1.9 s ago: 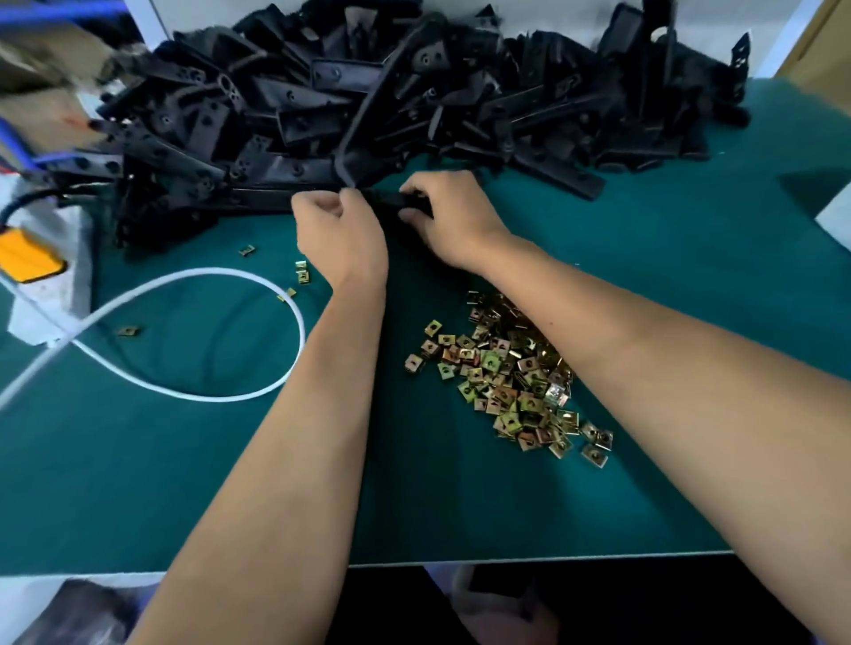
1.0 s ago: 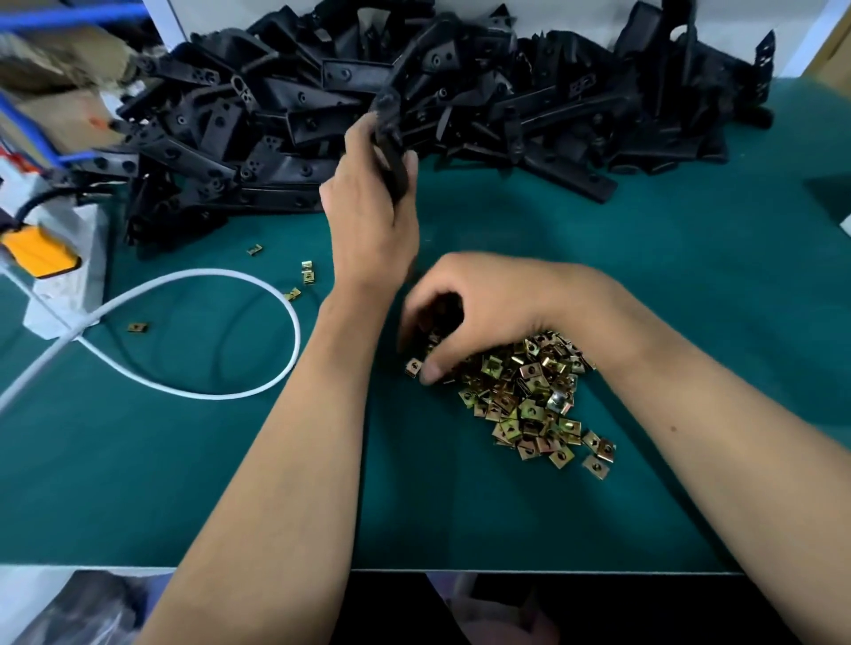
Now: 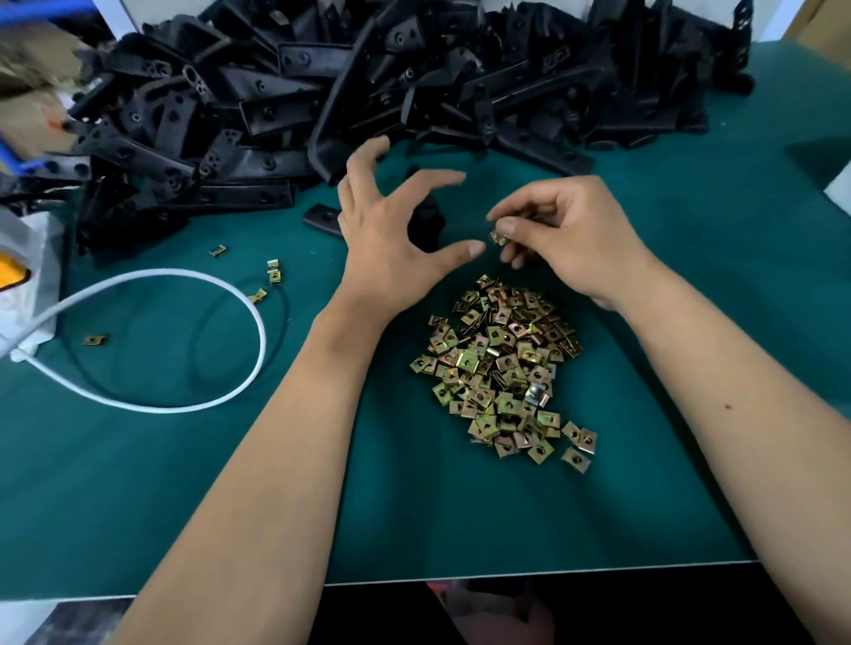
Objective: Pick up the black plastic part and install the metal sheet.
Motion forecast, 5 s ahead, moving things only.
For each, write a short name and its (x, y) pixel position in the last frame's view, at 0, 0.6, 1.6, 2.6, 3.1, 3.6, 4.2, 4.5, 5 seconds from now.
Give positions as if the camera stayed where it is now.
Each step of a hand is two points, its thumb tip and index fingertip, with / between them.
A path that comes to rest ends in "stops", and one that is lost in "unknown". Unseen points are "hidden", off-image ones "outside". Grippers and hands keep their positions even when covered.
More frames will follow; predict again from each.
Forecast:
black plastic bracket: (423, 223) (432, 233) (436, 232) (451, 222) (449, 221) (455, 223) (464, 225) (462, 221) (394, 204)
brass metal clip: (499, 237) (487, 233) (507, 218) (488, 227) (487, 226) (488, 231) (485, 239) (481, 236) (418, 203)
left hand: (481, 244)/(459, 181) (488, 245)/(472, 235) (495, 248)/(482, 224) (502, 262)/(439, 165) (499, 256)/(435, 164) (501, 261)/(436, 158) (515, 274)/(456, 163) (514, 270)/(451, 160) (450, 204)/(364, 161)
right hand: (503, 227)/(492, 222) (490, 240)/(478, 222) (510, 220)/(509, 202) (492, 239)/(485, 218) (491, 236)/(485, 215) (490, 233)/(492, 203) (490, 240)/(497, 204) (484, 236)/(492, 199) (484, 262)/(474, 257)

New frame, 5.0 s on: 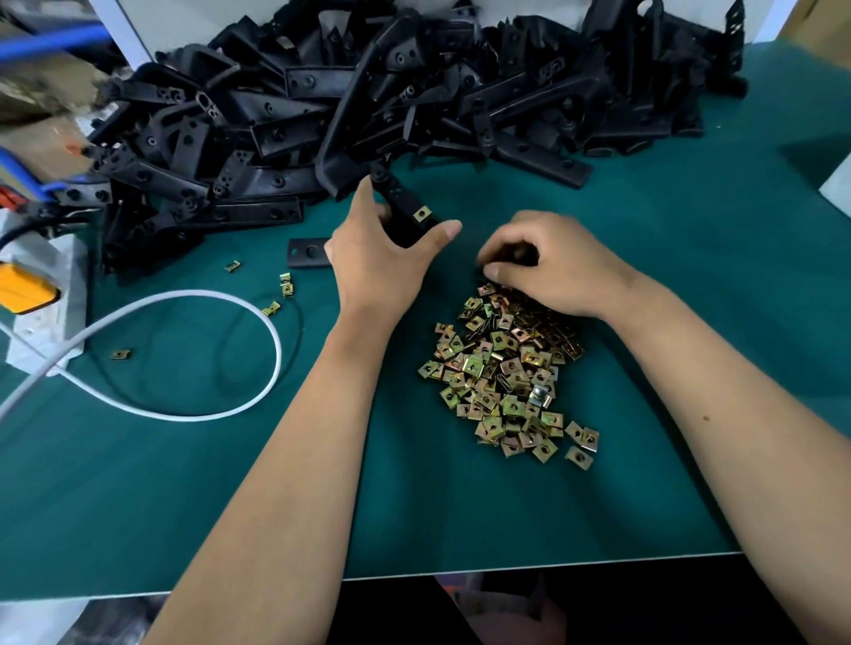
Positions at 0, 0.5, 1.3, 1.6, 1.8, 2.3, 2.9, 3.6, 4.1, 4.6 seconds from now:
black plastic bracket: (399, 217) (418, 224) (462, 233) (467, 235) (471, 237) (478, 239) (487, 242) (482, 226) (484, 223) (472, 222)
brass metal clip: (422, 214) (440, 222) (485, 244) (489, 246) (493, 247) (500, 251) (507, 255) hidden hidden hidden
brass metal clip: hidden (494, 256) (511, 203) (504, 207) (500, 207) (504, 210) (500, 214) (487, 210) (486, 203) (470, 202)
left hand: (453, 216)/(369, 177) (471, 229)/(392, 178) (514, 271)/(449, 176) (516, 275)/(454, 177) (518, 279)/(456, 178) (523, 282)/(464, 178) (534, 291)/(474, 176) (481, 262)/(444, 180) (491, 259)/(442, 171) (468, 256)/(424, 181)
right hand: (487, 269)/(477, 266) (498, 253)/(482, 242) (518, 212)/(506, 202) (514, 212)/(510, 195) (509, 214)/(508, 201) (510, 208)/(513, 205) (508, 212)/(531, 200) (470, 237)/(486, 214) (471, 233)/(495, 215) (476, 247)/(494, 190)

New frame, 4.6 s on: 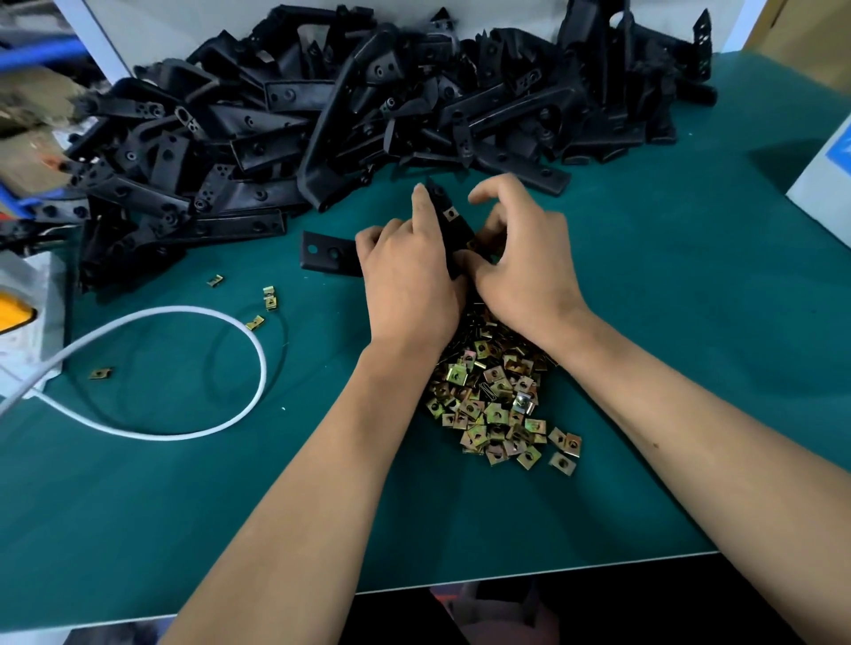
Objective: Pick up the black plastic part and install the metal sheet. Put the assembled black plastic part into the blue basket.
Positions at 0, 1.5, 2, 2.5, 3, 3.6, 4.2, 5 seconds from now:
black plastic bracket: (453, 233) outside hidden hidden hidden hidden hidden hidden
black plastic bracket: hidden hidden hidden hidden hidden (425, 145) (359, 197) (411, 195)
left hand: (451, 266)/(404, 192) outside outside (621, 221)/(624, 206) (388, 207)/(389, 205) (381, 187)/(403, 211) (329, 178)/(365, 180) (445, 174)/(425, 176)
right hand: (457, 257)/(473, 201) outside outside (605, 265)/(609, 211) (440, 213)/(391, 121) (449, 154)/(455, 162) (458, 251)/(450, 220) (481, 243)/(481, 227)

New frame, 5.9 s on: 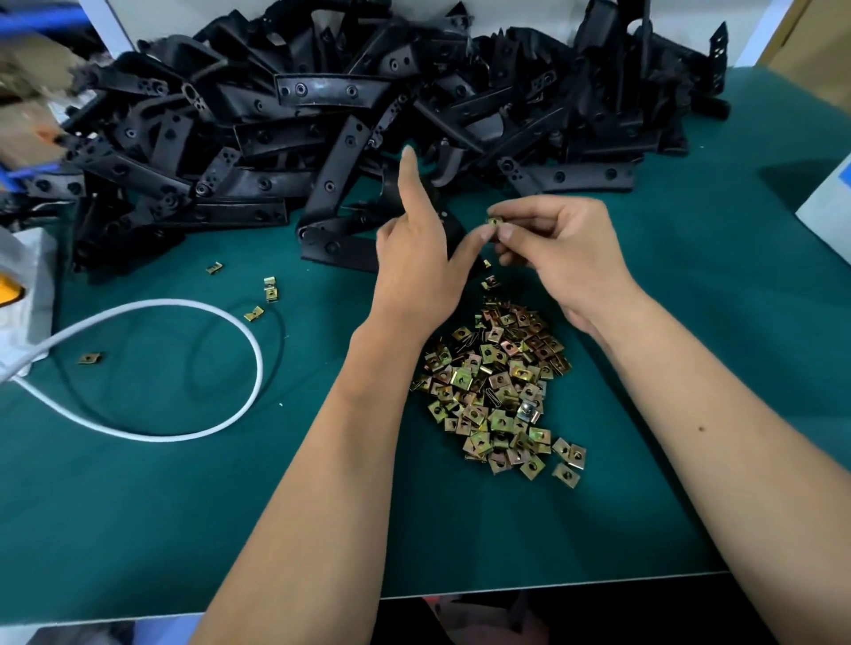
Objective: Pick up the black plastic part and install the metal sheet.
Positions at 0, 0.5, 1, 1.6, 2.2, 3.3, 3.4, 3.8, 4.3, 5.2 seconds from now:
black plastic bracket: (432, 229) (459, 222) (470, 226) (477, 226) (479, 230) (438, 235) (440, 233) (442, 232) (448, 232) (455, 233)
brass metal clip: (495, 222) (500, 209) (496, 216) (501, 219) (492, 219) (445, 215) (447, 214) (443, 213) (451, 212) (466, 206)
left hand: (487, 225)/(409, 154) (502, 239)/(448, 161) (509, 249)/(464, 157) (514, 248)/(474, 157) (504, 249)/(468, 162) (450, 218)/(411, 192) (461, 232)/(416, 194) (482, 255)/(417, 193) (489, 267)/(427, 186) (483, 282)/(447, 165)
right hand: (501, 234)/(492, 212) (511, 209)/(501, 217) (504, 209)/(495, 224) (507, 210)/(503, 228) (502, 210)/(495, 223) (486, 262)/(479, 252) (488, 264)/(483, 257) (511, 277)/(491, 265) (497, 247)/(494, 251) (492, 240)/(489, 254)

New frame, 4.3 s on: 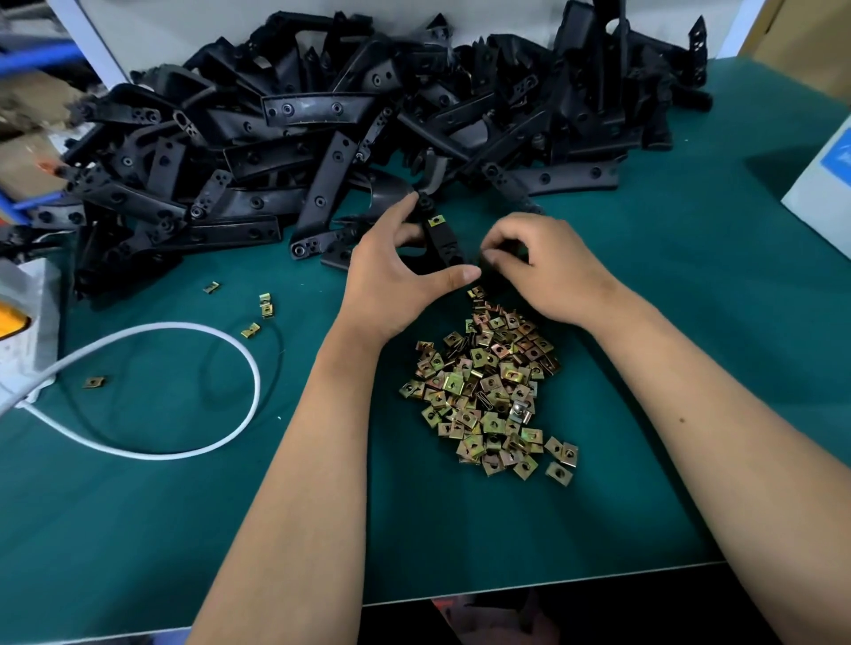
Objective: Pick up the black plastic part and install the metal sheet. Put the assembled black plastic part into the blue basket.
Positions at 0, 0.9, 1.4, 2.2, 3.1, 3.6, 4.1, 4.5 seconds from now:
black plastic bracket: (435, 241) (441, 241) (449, 242) (446, 237) (451, 245) (456, 236) (492, 238) outside
brass metal clip: (436, 221) (450, 214) (459, 216) (453, 211) (457, 219) (455, 213) (493, 217) hidden
brass metal clip: (484, 255) (470, 254) (476, 255) (467, 248) (469, 255) hidden hidden hidden
left hand: (476, 273)/(413, 196) (472, 287)/(430, 175) (481, 287)/(438, 176) (487, 274)/(424, 172) (498, 278)/(428, 176) (456, 267)/(418, 184) (462, 257)/(463, 178) (816, 273)/outside
right hand: (484, 252)/(482, 256) (479, 246)/(476, 259) (480, 249)/(478, 261) (478, 235)/(471, 252) (474, 246)/(468, 263) (457, 251)/(464, 253) (486, 259)/(507, 270) (846, 309)/outside

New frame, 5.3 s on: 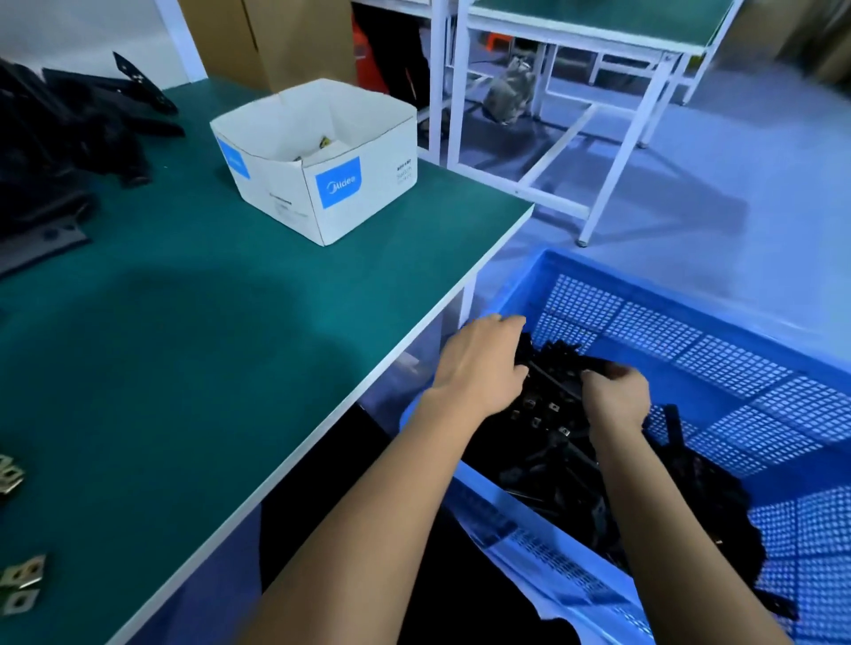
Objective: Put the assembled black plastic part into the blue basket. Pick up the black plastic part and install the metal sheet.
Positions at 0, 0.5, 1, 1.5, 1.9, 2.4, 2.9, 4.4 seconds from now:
left hand: (521, 360)/(517, 321) (246, 261)/(249, 228) outside outside outside outside outside outside
right hand: (587, 372)/(601, 369) (275, 264)/(266, 265) outside outside outside outside outside outside

